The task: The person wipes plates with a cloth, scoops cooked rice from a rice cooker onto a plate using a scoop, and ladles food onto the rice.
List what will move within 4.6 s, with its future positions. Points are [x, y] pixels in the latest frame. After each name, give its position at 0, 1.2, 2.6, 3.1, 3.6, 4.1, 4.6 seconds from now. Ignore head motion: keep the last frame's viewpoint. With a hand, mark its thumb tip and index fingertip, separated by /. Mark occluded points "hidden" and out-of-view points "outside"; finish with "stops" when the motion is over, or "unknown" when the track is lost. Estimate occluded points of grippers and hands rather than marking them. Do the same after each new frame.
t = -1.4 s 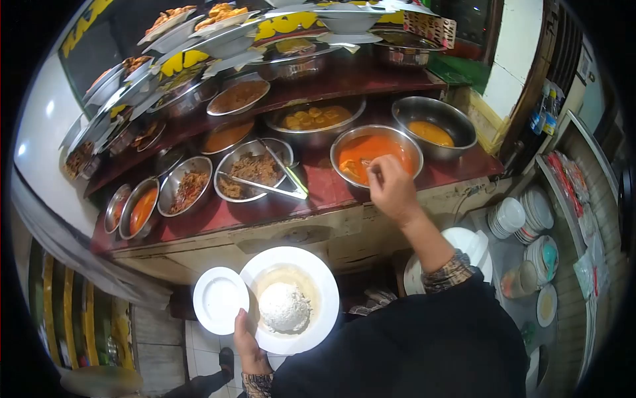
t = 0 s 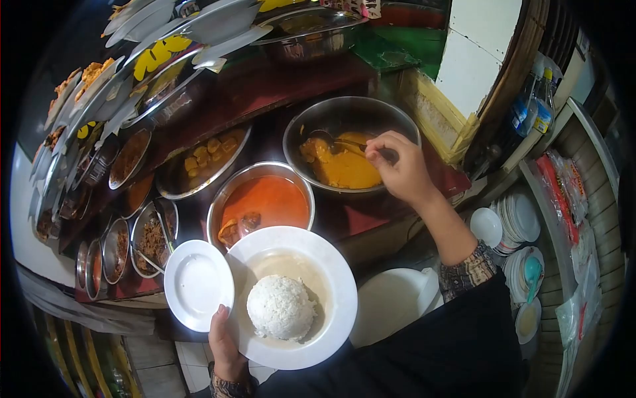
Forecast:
large white plate with rice: [290, 297] [273, 290] [267, 295] [245, 280] [232, 290] [224, 300] [228, 301]
small white saucer: [199, 286] [186, 282] [181, 291] [167, 279] [158, 290] [153, 304] [153, 308]
metal ladle with black handle: [353, 147] [394, 163] [366, 165] [274, 276] [224, 332] [237, 337] [248, 294]
left hand: [221, 308]/[232, 290] [208, 303]/[218, 286] [205, 308]/[216, 292] [190, 288]/[203, 271] [179, 297]/[192, 278] [173, 312]/[185, 294] [175, 315]/[186, 297]
right hand: [370, 152]/[375, 150] [399, 181]/[409, 179] [414, 134]/[406, 150] [410, 278]/[394, 261] outside outside [382, 385]/[378, 355]

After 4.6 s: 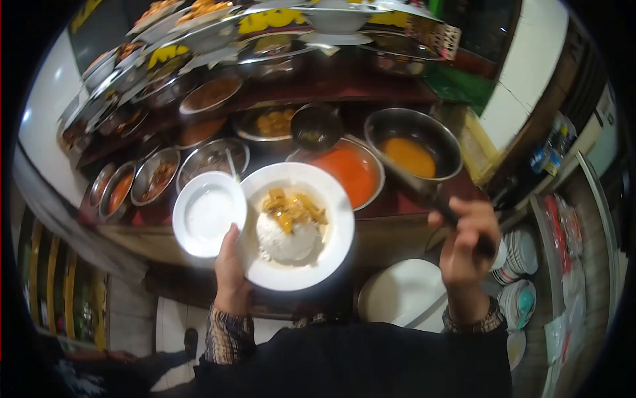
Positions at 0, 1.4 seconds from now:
metal ladle with black handle: [388, 169] [441, 151]
right hand: [465, 240]/[459, 223] [483, 142]/[476, 151]

